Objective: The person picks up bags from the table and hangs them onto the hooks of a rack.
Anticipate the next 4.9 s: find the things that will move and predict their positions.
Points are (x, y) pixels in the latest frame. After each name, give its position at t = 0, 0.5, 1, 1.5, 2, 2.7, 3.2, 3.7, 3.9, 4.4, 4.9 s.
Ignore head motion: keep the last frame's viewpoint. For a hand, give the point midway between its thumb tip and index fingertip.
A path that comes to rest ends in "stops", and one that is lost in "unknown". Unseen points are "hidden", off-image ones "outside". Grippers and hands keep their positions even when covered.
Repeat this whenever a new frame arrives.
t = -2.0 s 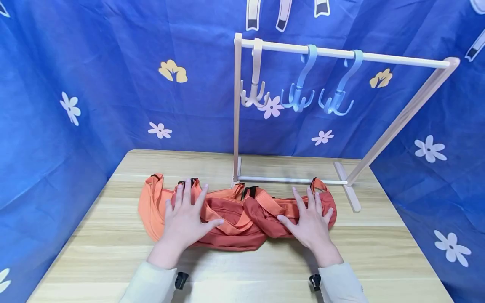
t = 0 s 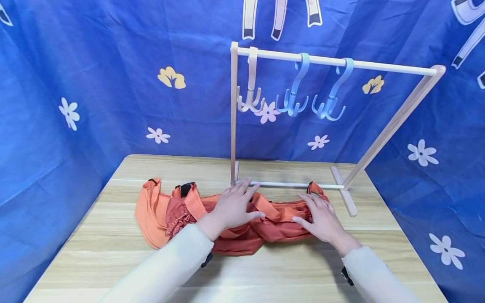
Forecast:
small dark red waist bag: (286, 221) (286, 221) (286, 221) (287, 223) (288, 224) (289, 224) (292, 223) (297, 228) (301, 231) (312, 235) (321, 205)
left hand: (249, 199) (263, 204) (266, 209) (266, 217) (265, 216) (269, 201) (276, 188) (287, 174) (293, 169) (306, 159) (315, 137)
right hand: (284, 206) (283, 208) (284, 213) (282, 218) (285, 217) (291, 203) (299, 190) (311, 173) (319, 167) (332, 156) (341, 132)

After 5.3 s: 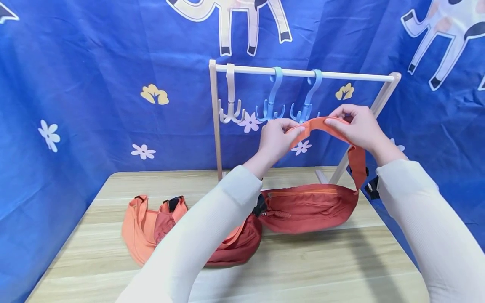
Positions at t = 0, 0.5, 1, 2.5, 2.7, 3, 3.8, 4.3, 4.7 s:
small dark red waist bag: (308, 209) (308, 185) (312, 195) (302, 200) (301, 200) (296, 200) stops
left hand: (292, 128) (295, 114) (299, 113) (292, 134) (287, 135) (280, 136) (253, 153) (232, 172) (217, 184)
right hand: (316, 119) (319, 102) (316, 99) (316, 120) (318, 122) (320, 125) (303, 145) (279, 164) (261, 178)

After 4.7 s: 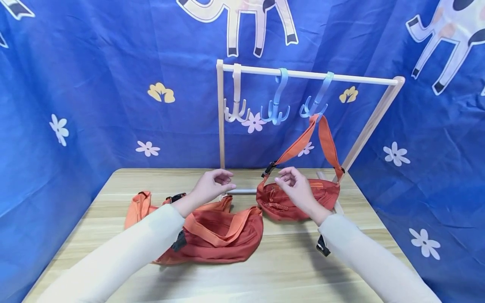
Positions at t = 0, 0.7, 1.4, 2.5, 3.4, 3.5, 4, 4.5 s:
left hand: (221, 182) (207, 198) (200, 218) (195, 234) (195, 218) (196, 215) (201, 202) (207, 192)
right hand: (265, 177) (239, 201) (215, 223) (207, 238) (208, 221) (209, 218) (213, 205) (215, 194)

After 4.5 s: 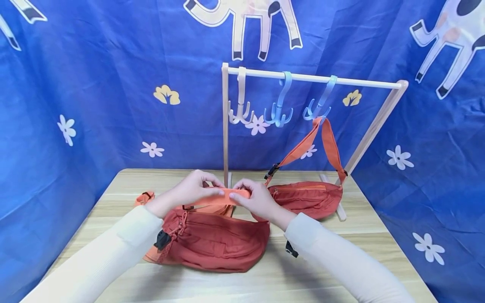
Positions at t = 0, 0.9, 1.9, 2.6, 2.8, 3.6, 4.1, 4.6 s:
large dark red waist bag with braided pull: (214, 242) (216, 245) (263, 214) (275, 199) (277, 197) (282, 195) (282, 201) (280, 204)
left hand: (211, 193) (208, 173) (238, 136) (255, 111) (258, 107) (263, 108) (265, 115) (266, 123)
right hand: (218, 195) (233, 172) (264, 135) (280, 111) (282, 105) (285, 106) (287, 115) (284, 123)

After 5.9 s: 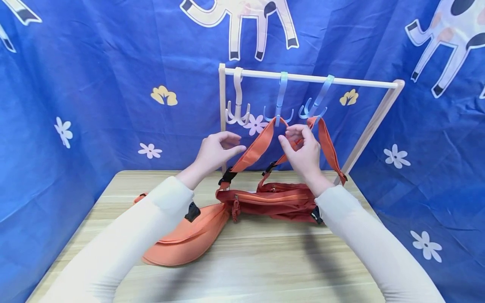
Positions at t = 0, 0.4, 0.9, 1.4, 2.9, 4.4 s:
left hand: (230, 143) (214, 154) (199, 173) (179, 190) (151, 228) (150, 237)
right hand: (272, 133) (256, 146) (225, 172) (203, 198) (169, 231) (166, 240)

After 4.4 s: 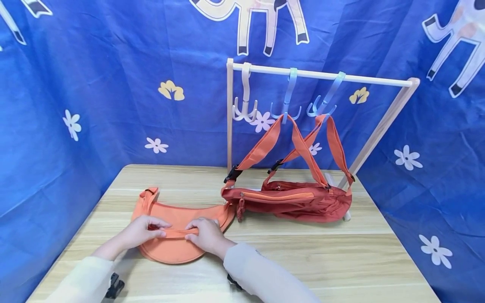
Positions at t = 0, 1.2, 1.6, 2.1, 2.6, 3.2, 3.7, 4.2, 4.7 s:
orange crescent bag: (177, 233) (163, 257) (161, 266) (158, 277) (172, 275) (206, 254) (223, 230) (236, 207) (243, 202)
left hand: (156, 232) (134, 231) (134, 226) (139, 213) (160, 193) (188, 167) (205, 143) (215, 122) (226, 104)
right hand: (171, 235) (156, 235) (155, 230) (163, 215) (184, 194) (211, 168) (227, 146) (239, 123) (249, 107)

